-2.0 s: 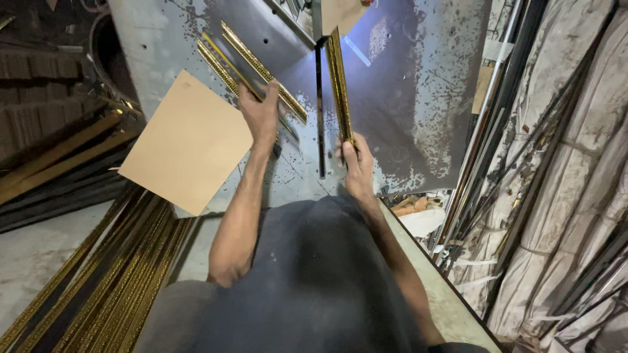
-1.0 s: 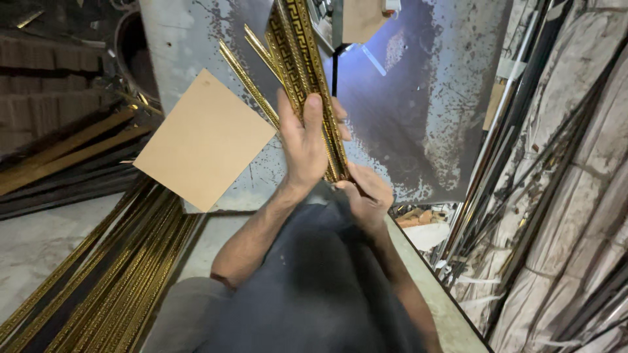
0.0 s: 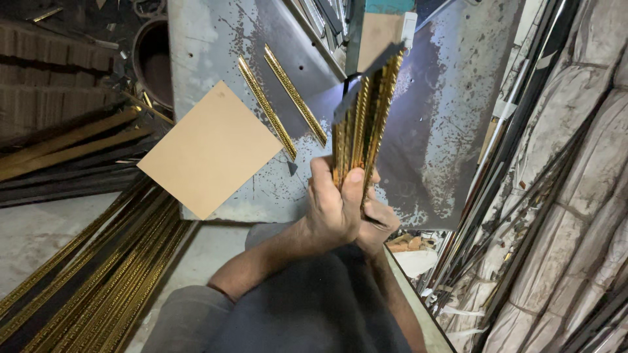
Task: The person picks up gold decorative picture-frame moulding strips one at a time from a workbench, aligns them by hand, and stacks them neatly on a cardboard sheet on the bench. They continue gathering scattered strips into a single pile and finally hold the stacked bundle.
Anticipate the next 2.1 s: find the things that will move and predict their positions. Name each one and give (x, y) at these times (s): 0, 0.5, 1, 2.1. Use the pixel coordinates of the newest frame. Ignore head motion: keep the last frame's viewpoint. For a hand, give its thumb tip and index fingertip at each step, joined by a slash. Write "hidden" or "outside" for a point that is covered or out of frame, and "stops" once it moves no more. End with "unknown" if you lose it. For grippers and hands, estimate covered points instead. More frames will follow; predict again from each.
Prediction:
bundle of short gold moulding strips: (361, 127) (349, 134) (331, 126) (296, 117)
left hand: (360, 174)/(349, 166) (347, 168)/(342, 154) (336, 163)/(330, 135) (292, 115)/(282, 117)
right hand: (351, 207)/(355, 202) (353, 198)/(356, 203) (359, 193)/(355, 198) (339, 166)/(340, 153)

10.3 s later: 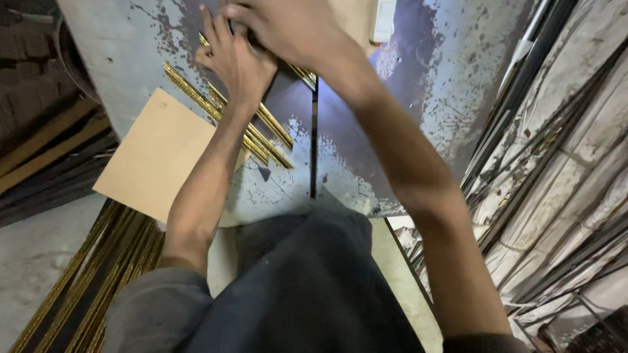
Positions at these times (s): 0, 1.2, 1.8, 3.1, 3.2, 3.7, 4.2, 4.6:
tan cardboard sheet: (162, 155) (170, 172) (184, 176) (194, 173) stops
bundle of short gold moulding strips: (235, 118) (230, 130) (217, 138) (196, 175) stops
left hand: (269, 38)/outside (140, 203)/(95, 207) (173, 214)/(132, 219) unknown

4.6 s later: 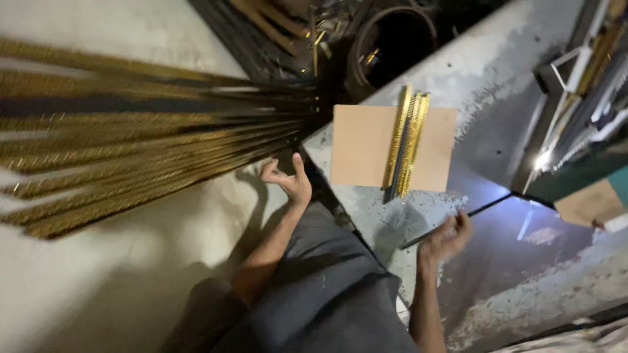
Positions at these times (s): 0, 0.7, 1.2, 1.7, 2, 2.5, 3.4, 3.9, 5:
long gold moulding strip: hidden (194, 166) (217, 199) outside (301, 283) (369, 226) (372, 182) (423, 188) (479, 271)
long gold moulding strip: hidden hidden (219, 215) outside (331, 329) (381, 246) (393, 222) stops
long gold moulding strip: hidden hidden (219, 219) outside (329, 333) (380, 249) (388, 227) stops
left hand: (294, 149)/(273, 157) (227, 134)/(215, 141) (240, 165)/(252, 171) (366, 352)/(356, 345) (278, 278)/(276, 267) (355, 146)/(347, 139) (360, 155)/(377, 149) (434, 151)/(429, 149) (501, 173)/(514, 143)
right hand: (450, 215)/(459, 210) (410, 247)/(411, 241) (435, 283)/(435, 279) (397, 302)/(419, 280) (381, 305)/(392, 286) (398, 302)/(413, 295) (465, 265)/(491, 276) (422, 326)/(433, 313) (451, 315)/(467, 303)

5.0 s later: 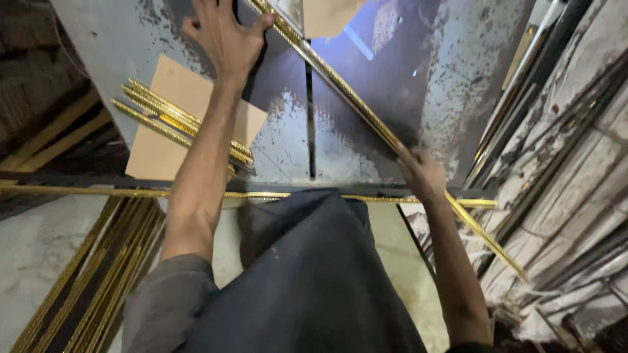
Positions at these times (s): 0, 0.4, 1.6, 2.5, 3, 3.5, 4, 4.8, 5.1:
long gold moulding strip: (368, 116) (388, 131) (405, 155) (338, 108) (352, 153) (308, 89) (378, 112) (274, 55) (271, 14)
bundle of short black-backed gold strips: hidden hidden (262, 121) (262, 121) (242, 87) (262, 112) (258, 92) (258, 164) (258, 164)
right hand: (400, 161)/(399, 141) (426, 181)/(424, 164) (418, 179)/(415, 165) (401, 168)/(397, 152) (391, 197)/(394, 188) (371, 152)/(372, 139) (404, 141)/(409, 137) (374, 165)/(378, 157) (403, 151)/(408, 143)

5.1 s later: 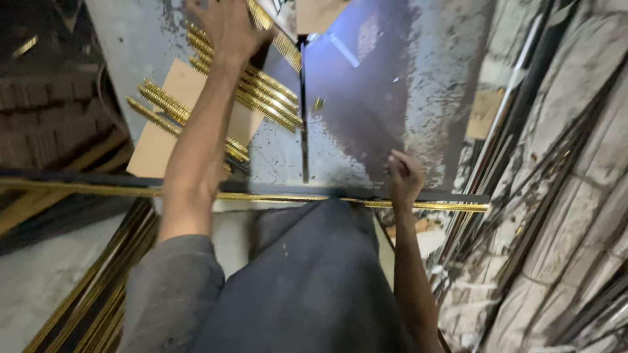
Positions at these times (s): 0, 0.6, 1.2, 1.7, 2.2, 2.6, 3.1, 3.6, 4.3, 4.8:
bundle of short gold moulding strips: (182, 120) (182, 120) (182, 120) (182, 120) (175, 172) (200, 168) stops
long gold moulding strip: (240, 188) (240, 188) (240, 188) (240, 188) (240, 188) (189, 243) (237, 233) (239, 221) (366, 171) (384, 140)
bundle of short black-backed gold strips: (250, 86) (230, 128) (239, 207) (195, 176) (172, 162) (197, 158) (210, 148) stops
left hand: (272, 41)/outside (270, 133)/(289, 117) (295, 231)/(302, 237) (193, 178)/(163, 179) (192, 160)/(177, 161) (188, 208)/(171, 191) (185, 212)/(188, 208) (266, 214)/(266, 213) (285, 84)/(250, 47) unknown
right hand: (393, 155)/(397, 147) (382, 183)/(384, 176) (281, 181)/(286, 165) (247, 168)/(243, 146) (193, 174)/(202, 125) (239, 175)/(239, 141) (318, 226)/(320, 221) (331, 220)/(325, 201) (392, 201)/(382, 182) (426, 190)/(419, 171)

